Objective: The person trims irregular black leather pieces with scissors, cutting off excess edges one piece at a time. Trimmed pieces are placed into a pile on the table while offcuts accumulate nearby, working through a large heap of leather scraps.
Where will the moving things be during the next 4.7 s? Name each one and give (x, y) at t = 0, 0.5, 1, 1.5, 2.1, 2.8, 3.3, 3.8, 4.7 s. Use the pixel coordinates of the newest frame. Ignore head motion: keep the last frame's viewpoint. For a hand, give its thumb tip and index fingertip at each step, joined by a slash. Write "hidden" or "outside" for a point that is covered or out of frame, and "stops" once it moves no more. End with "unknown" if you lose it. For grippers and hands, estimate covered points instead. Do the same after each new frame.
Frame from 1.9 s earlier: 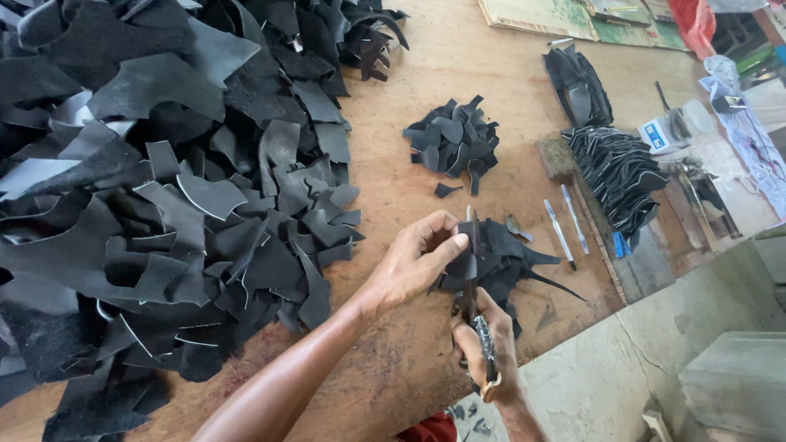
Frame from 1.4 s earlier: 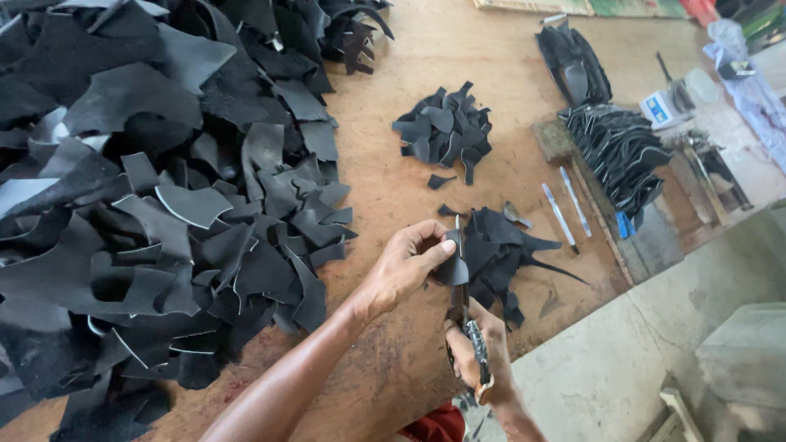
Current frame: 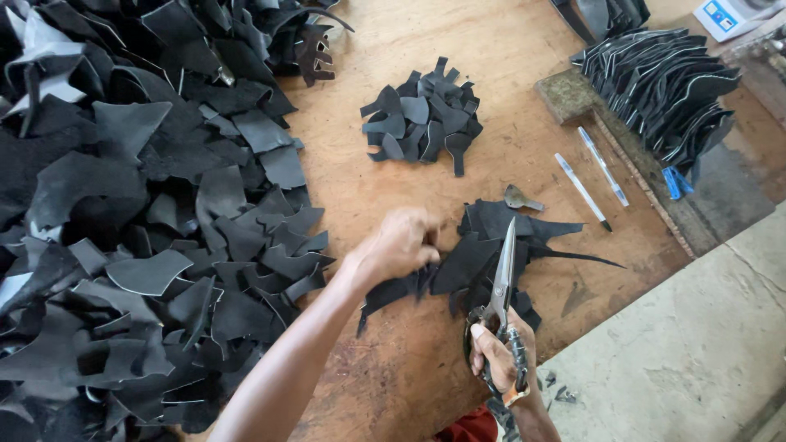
large metal scissors: (499, 309) (518, 283) (531, 285) (540, 275) (558, 270) (562, 277) (563, 289) (578, 296) (594, 291)
oblong black leather piece: (391, 292) (401, 276) (454, 209) (476, 192) (497, 179) (508, 191) (506, 197) (520, 221) (543, 228)
left hand: (437, 249)/(436, 239) (404, 281)/(395, 263) (440, 214)/(437, 193) (465, 203)/(460, 173) (479, 190)/(479, 165) (490, 202)/(493, 187) (494, 207)/(495, 191) (518, 231)/(520, 199) (525, 241)/(535, 216)
right hand: (476, 329)/(481, 327) (496, 295)/(500, 296) (508, 302)/(522, 306) (521, 285)/(540, 292) (538, 285)/(549, 289) (551, 298)/(552, 304) (549, 311)/(553, 319) (575, 326)/(570, 324) (579, 309)/(590, 316)

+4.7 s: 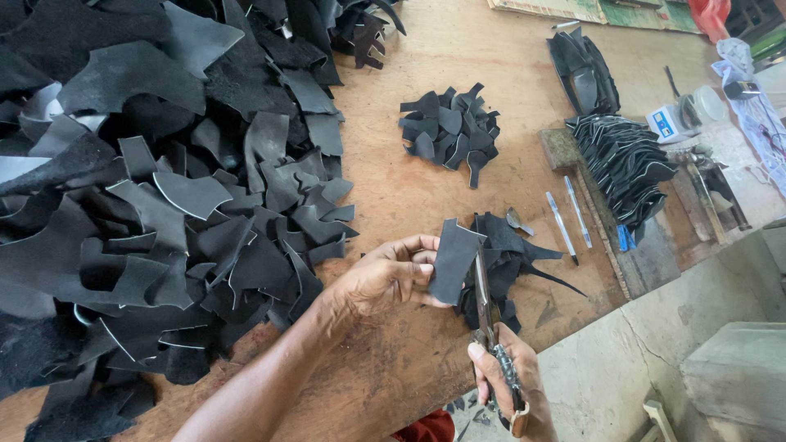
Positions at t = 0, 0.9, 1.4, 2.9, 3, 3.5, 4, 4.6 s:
large metal scissors: (488, 329) (477, 335) (480, 329) (491, 336) (491, 335) (475, 344) (482, 344) (480, 348)
oblong black leather piece: (454, 260) (436, 241) (431, 238) (461, 239) (461, 239) (438, 248) (445, 249) (445, 256)
left hand: (433, 268)/(448, 247) (424, 254)/(428, 234) (428, 253)/(430, 235) (420, 251)/(426, 230) (421, 252)/(426, 230) (431, 251)/(438, 239) (432, 246)/(444, 241) (427, 247)/(440, 251)
right hand: (471, 344)/(480, 353) (461, 353)/(460, 352) (462, 344)/(473, 351) (471, 350)/(480, 360) (470, 347)/(479, 359) (456, 359)/(477, 365) (464, 357)/(481, 365) (464, 361)/(471, 368)

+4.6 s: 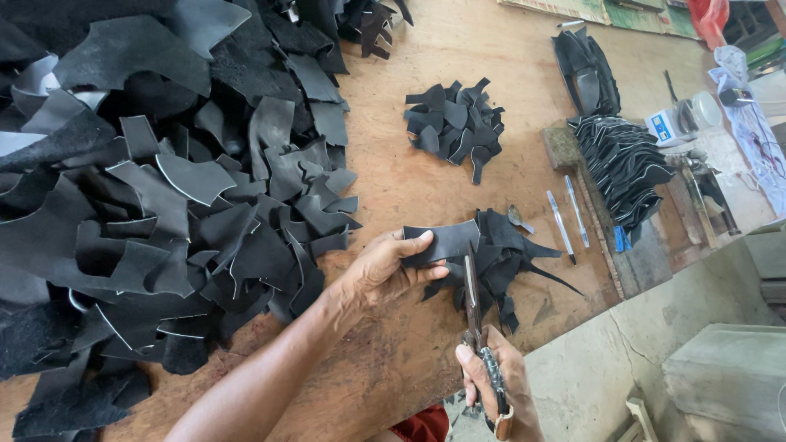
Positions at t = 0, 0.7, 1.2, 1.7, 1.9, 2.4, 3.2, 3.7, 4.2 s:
oblong black leather piece: (443, 242) (439, 246) (443, 248) (448, 258) (449, 257) (449, 257) (449, 271) (440, 264) (439, 242)
left hand: (426, 232)/(438, 238) (429, 241)/(438, 244) (437, 264)/(448, 243) (450, 267)/(457, 261) (452, 264)/(460, 258) (454, 263)/(459, 262) (454, 280)/(457, 279) (446, 278)/(443, 271) (438, 259)/(443, 242)
right hand: (459, 346)/(465, 354) (451, 353)/(460, 361) (458, 358)/(468, 364) (459, 350)/(462, 353) (456, 339)/(463, 340) (455, 336)/(463, 340) (451, 340)/(453, 329) (446, 343)/(448, 348) (453, 357)/(459, 356)

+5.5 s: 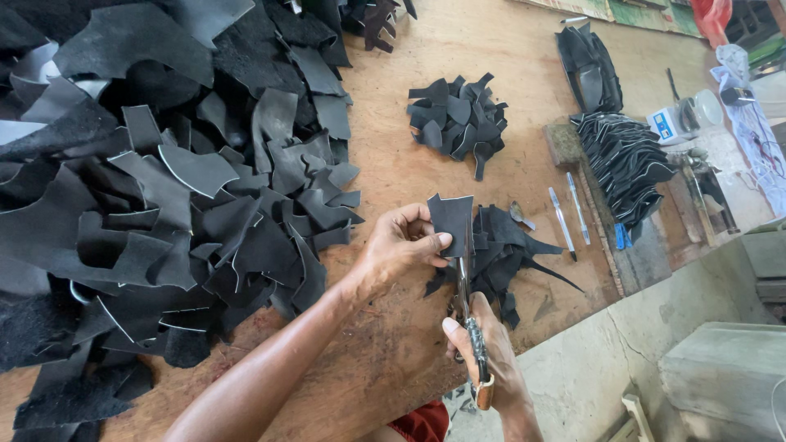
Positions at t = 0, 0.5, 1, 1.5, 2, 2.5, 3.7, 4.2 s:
oblong black leather piece: (452, 223) (450, 224) (454, 223) (456, 226) (455, 225) (451, 230) (461, 238) (459, 237)
left hand: (447, 238)/(448, 226) (447, 238)/(445, 231) (448, 238)/(448, 227) (449, 239)/(452, 226) (449, 240)/(450, 230) (449, 233)/(456, 225) (456, 238)/(468, 236) (454, 243)/(464, 240)
right hand: (447, 318)/(458, 323) (448, 319)/(460, 324) (449, 319)/(460, 318) (453, 321)/(458, 324) (455, 324)/(461, 328) (447, 327)/(452, 329) (458, 317)/(451, 289) (458, 320)/(448, 282)

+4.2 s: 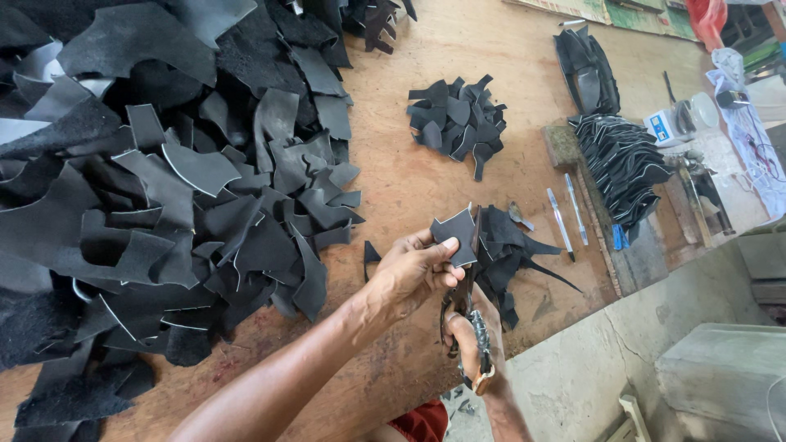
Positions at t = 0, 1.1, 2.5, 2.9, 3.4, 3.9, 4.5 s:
oblong black leather piece: (456, 236) (459, 241) (446, 252) stops
right hand: (455, 319)/(445, 281) (452, 304)/(448, 290) (449, 324)/(447, 292) (442, 316)/(442, 290) (443, 314)/(443, 293) (444, 311)/(445, 302) (444, 310)/(446, 299)

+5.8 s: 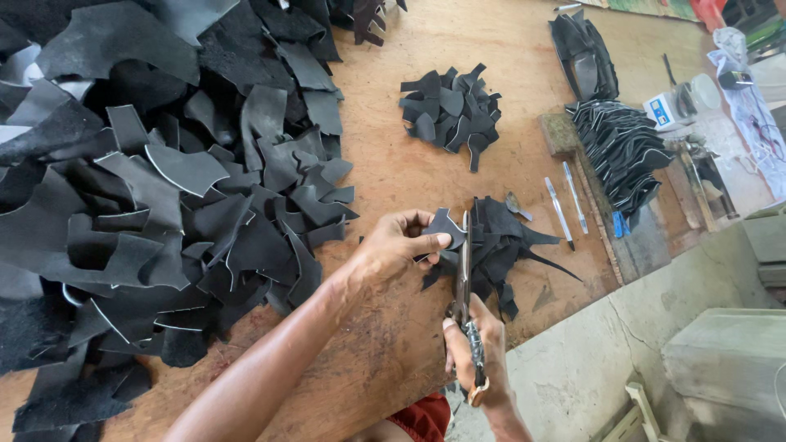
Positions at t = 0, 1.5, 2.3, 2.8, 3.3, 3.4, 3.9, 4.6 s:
large metal scissors: (464, 307) (468, 297) (469, 298) (476, 303) (477, 302) (479, 304) (478, 307) (483, 314)
left hand: (447, 237)/(447, 231) (453, 230)/(452, 238) (450, 234)/(450, 239) (457, 243)/(457, 249) stops
right hand: (449, 320)/(443, 307) (447, 310)/(450, 299) (451, 314)/(455, 312) (457, 320)/(466, 321) (458, 319)/(468, 321) (462, 322)/(466, 320) (464, 323)/(468, 326) (472, 331)/(477, 336)

